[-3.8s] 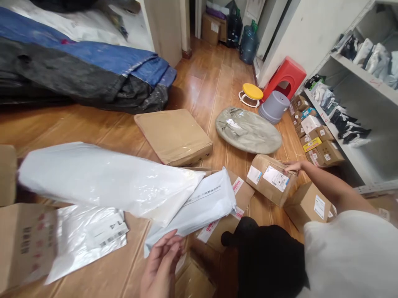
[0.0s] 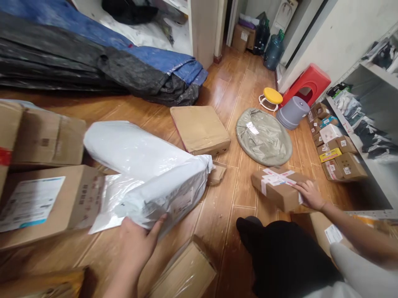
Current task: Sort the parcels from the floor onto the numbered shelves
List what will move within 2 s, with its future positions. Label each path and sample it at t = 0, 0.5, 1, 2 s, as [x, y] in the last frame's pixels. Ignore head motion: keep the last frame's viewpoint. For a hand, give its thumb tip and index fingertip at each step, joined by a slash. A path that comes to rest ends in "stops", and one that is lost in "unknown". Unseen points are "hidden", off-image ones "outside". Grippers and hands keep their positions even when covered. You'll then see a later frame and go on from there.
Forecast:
cardboard box with red-and-white tape: [281, 188] [278, 197] [301, 200] hidden
pale grey-blue mailer bag: [169, 195] [152, 219] [131, 249] [160, 240]
small flat cardboard parcel: [216, 173] [216, 173] [216, 173] [240, 177]
plain brown box with clear tape: [185, 272] [185, 272] [185, 272] [197, 270]
right hand: [299, 197]/[290, 187] [265, 186]/[264, 175] [269, 182]/[269, 178] [249, 170]/[240, 177]

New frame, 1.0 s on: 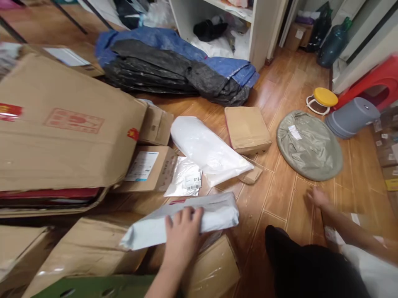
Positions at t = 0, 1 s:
pale grey-blue mailer bag: [185, 219] [203, 220]
small flat cardboard parcel: [251, 173] [276, 183]
plain brown box with clear tape: [213, 269] [236, 265]
left hand: [188, 228]/[199, 212] [230, 271]/[219, 221]
right hand: [305, 195]/[306, 191] [285, 176]/[273, 181]

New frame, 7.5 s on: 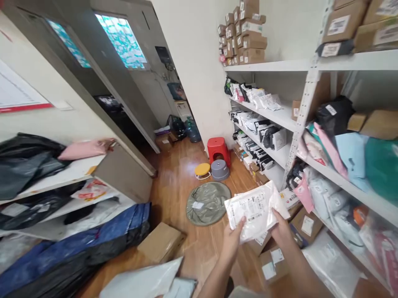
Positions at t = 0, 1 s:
small white plastic mailer: [256, 211] [254, 135]
left hand: [245, 215]/[244, 213] [227, 151]/[231, 151]
right hand: [271, 206]/[267, 203] [254, 133]/[258, 136]

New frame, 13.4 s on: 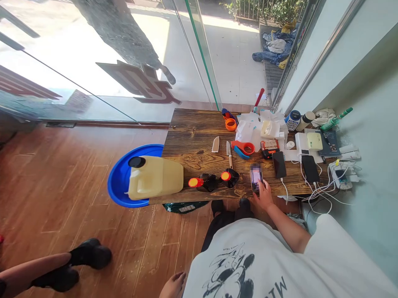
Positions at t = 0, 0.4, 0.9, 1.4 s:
right hand: [255, 192]/[256, 181] [255, 182]/[255, 173] [258, 186]/[262, 177] [258, 186]/[262, 180]

